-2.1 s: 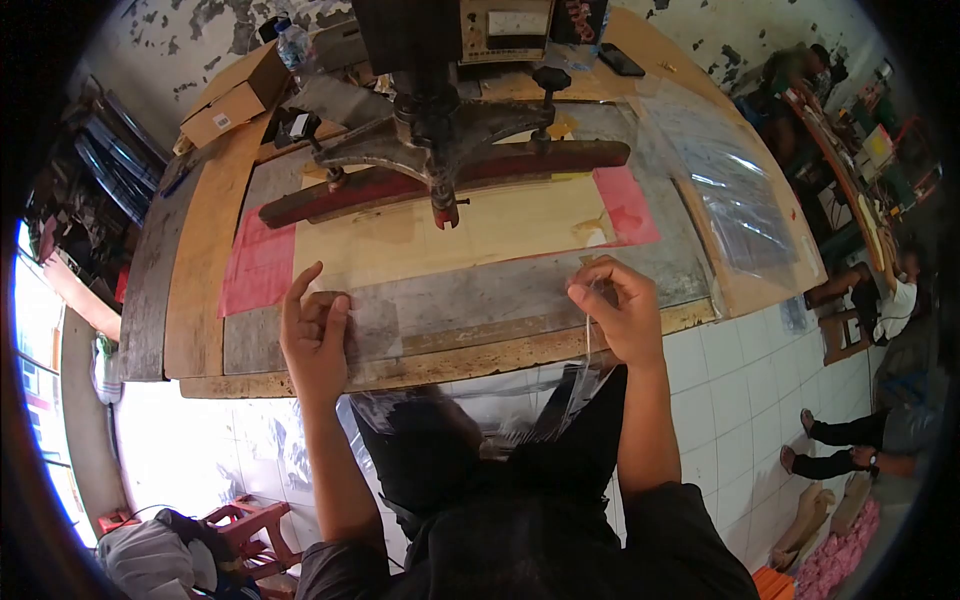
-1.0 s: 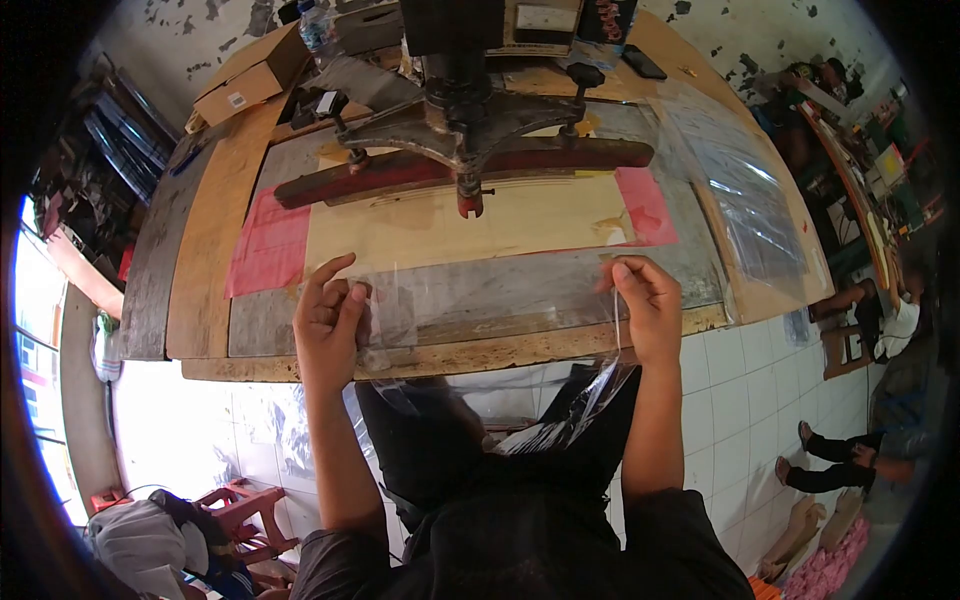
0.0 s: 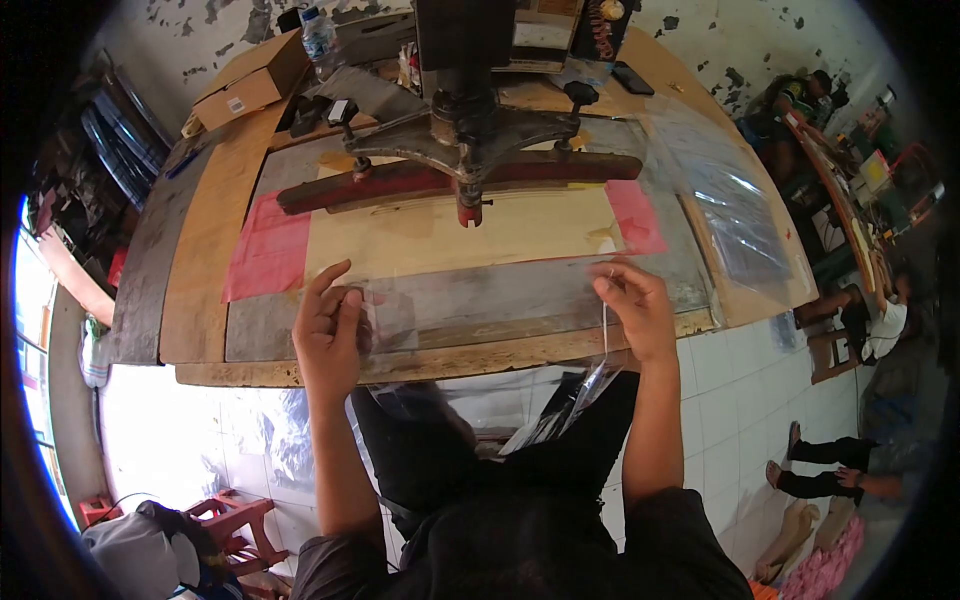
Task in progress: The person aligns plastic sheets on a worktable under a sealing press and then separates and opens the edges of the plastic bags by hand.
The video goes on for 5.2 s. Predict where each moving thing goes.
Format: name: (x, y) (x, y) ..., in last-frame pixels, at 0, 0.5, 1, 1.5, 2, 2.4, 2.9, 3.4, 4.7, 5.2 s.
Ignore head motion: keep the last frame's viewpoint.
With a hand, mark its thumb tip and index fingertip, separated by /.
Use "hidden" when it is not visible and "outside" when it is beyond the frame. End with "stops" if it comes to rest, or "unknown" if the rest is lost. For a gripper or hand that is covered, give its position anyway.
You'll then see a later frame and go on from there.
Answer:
clear plastic bag: (486, 348) (487, 349) (489, 349) (480, 350) (479, 352) (482, 351) (485, 353) (483, 353) (484, 390) (490, 394)
left hand: (353, 293)/(344, 265) (357, 291)/(348, 264) (359, 293)/(352, 264) (359, 296)/(352, 268) (360, 299)/(355, 275) (360, 294)/(355, 270) (360, 292)/(352, 267) (357, 291)/(352, 266) (363, 399)/(361, 396) (339, 368)/(337, 359)
right hand: (597, 283)/(593, 276) (594, 282)/(592, 281) (606, 272)/(595, 276) (609, 270)/(598, 274) (609, 271)/(600, 274) (612, 271)/(603, 276) (617, 271)/(606, 282) (594, 295)/(595, 289) (608, 341)/(597, 339) (635, 316)/(623, 319)

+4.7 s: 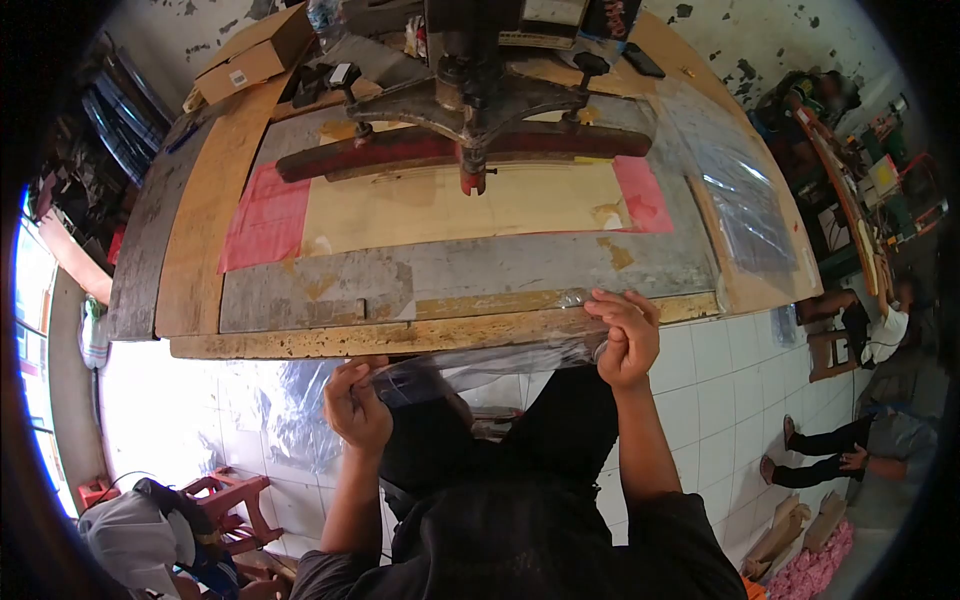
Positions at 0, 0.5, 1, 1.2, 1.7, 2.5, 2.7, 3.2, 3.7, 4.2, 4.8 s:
clear plastic bag: (483, 364) (489, 368) (471, 357) (471, 351) (471, 348) (487, 313) (487, 310) (475, 312) (482, 309) (485, 299) (481, 280)
left hand: (357, 371)/(356, 368) (332, 337)/(331, 328) (331, 327)/(333, 318) (328, 342)/(327, 334) (323, 341)/(318, 334) (354, 235)/(360, 240) (354, 239)/(360, 244) (349, 241)/(357, 243) (350, 239)/(357, 245) (363, 216)/(359, 212) (369, 202)/(365, 202)
right hand: (612, 318)/(601, 315) (642, 292)/(630, 296) (595, 339)/(594, 339) (575, 345)/(584, 340) (576, 327)/(581, 326) (603, 208)/(599, 222) (607, 209)/(602, 224) (602, 212)/(596, 229) (609, 212)/(602, 225) (580, 194)/(586, 195) (569, 186)/(573, 178)

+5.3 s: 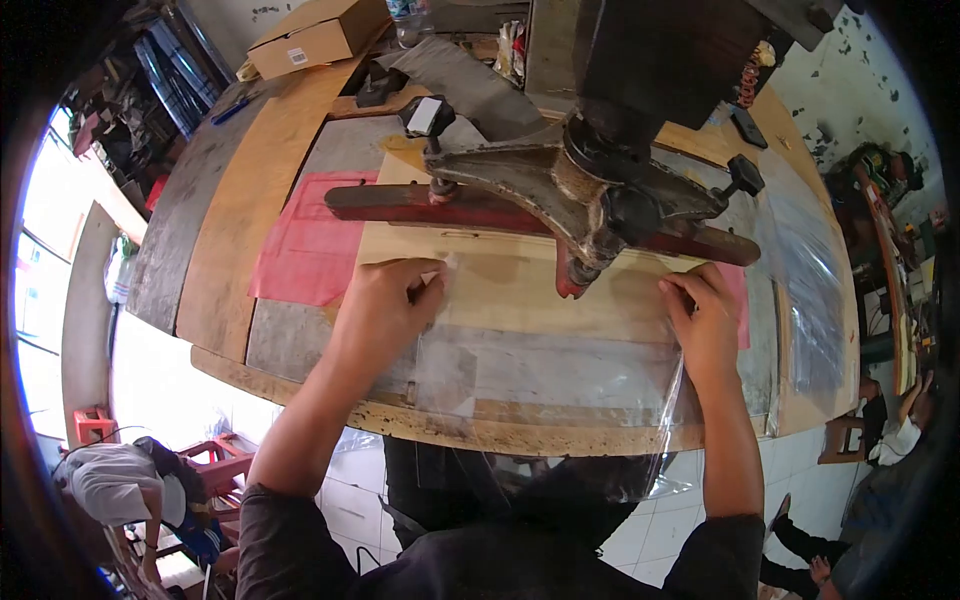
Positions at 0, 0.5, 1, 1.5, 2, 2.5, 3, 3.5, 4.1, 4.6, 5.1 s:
left hand: (442, 283)/(435, 264) (440, 289)/(436, 267) (442, 288)/(438, 266) (443, 274)/(440, 253) stops
right hand: (667, 287)/(670, 279) (674, 298)/(668, 280) (674, 305)/(668, 281) (675, 295)/(669, 270) stops

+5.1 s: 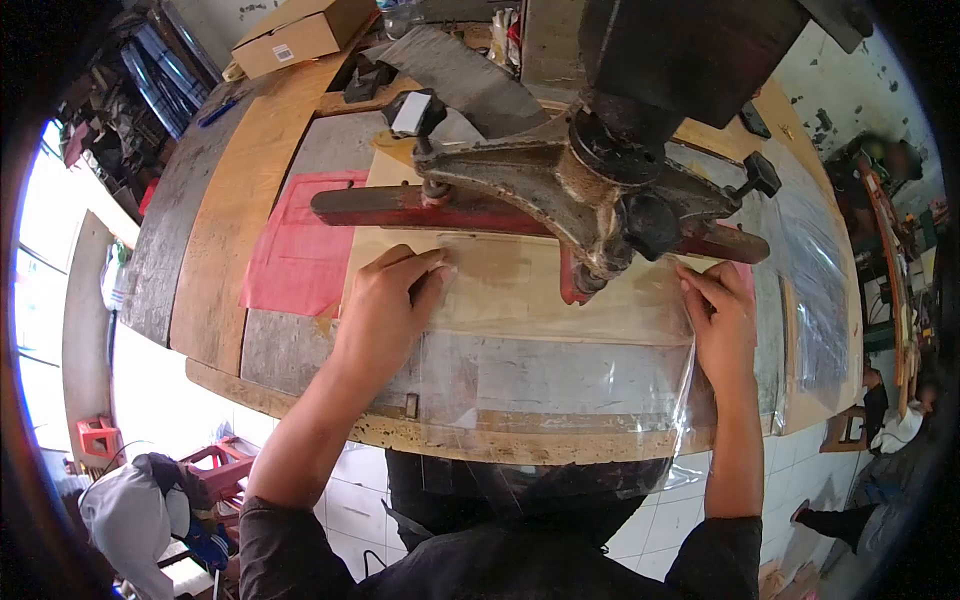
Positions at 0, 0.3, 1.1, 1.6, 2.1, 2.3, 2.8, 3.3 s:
left hand: (441, 274)/(438, 253) (444, 273)/(441, 254) (441, 276)/(443, 251) (445, 275)/(444, 260) (444, 275)/(440, 258) (442, 280)/(443, 260) (414, 342)/(422, 313) (372, 386)/(372, 375)
right hand: (688, 290)/(682, 269) (688, 289)/(682, 267) (687, 293)/(683, 272) (688, 292)/(685, 272) (690, 292)/(687, 277) (693, 301)/(689, 288) (710, 348)/(712, 326) (745, 382)/(745, 365)

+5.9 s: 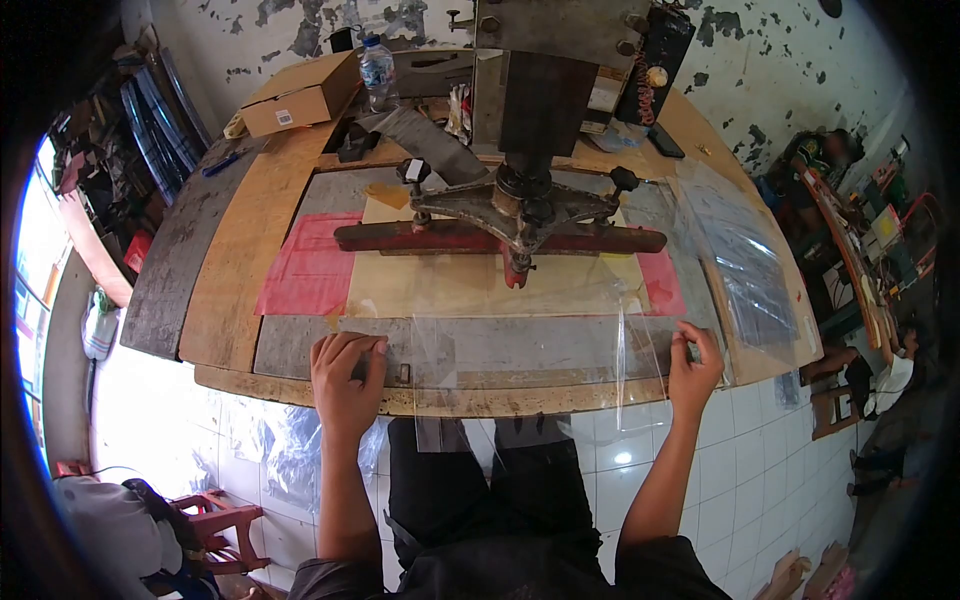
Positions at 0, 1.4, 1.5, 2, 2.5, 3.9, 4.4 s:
right hand: (680, 336)/(681, 325) (676, 332)/(678, 324) (676, 331)/(678, 324) (678, 332)/(680, 326) (677, 333)/(679, 326) (666, 332)/(670, 322) (623, 279)/(622, 273)

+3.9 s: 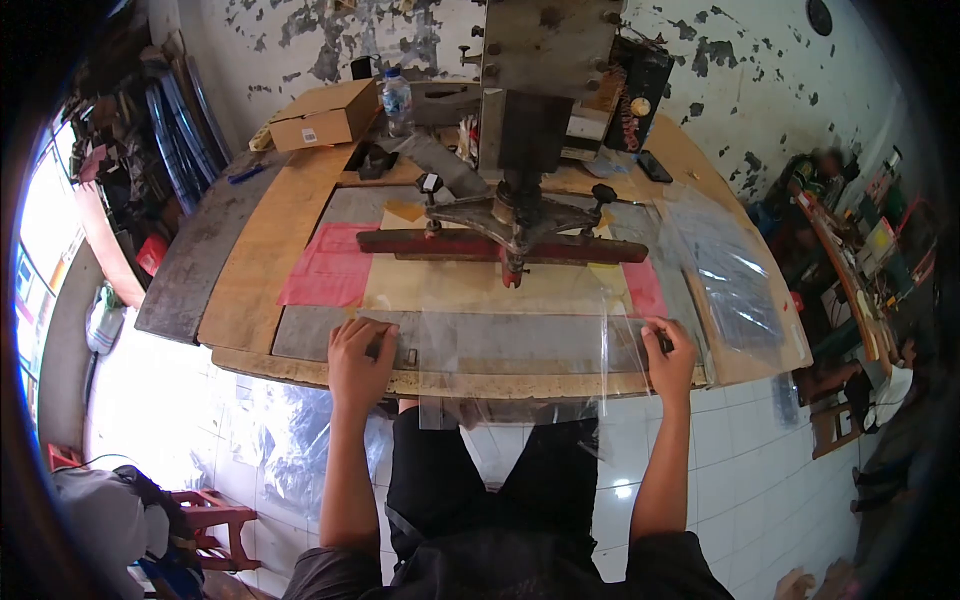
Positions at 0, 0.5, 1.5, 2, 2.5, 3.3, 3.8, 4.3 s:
clear plastic bag: (518, 342) (517, 343) (510, 362) (505, 359) (481, 361) (492, 363) (490, 377) (496, 374)
left hand: (391, 331)/(388, 333) (391, 335)/(388, 334) (408, 325)/(396, 304) (424, 337)/(418, 318) (403, 326)/(407, 332) (401, 323)/(407, 332) (403, 322)/(407, 329) (405, 330)/(406, 334)
right hand: (646, 329)/(650, 321) (607, 285)/(608, 281) (614, 316)/(608, 305) (623, 318)/(616, 314) (605, 326)/(604, 319) (606, 331)/(603, 317) (582, 343)/(588, 312) (593, 328)/(601, 304)

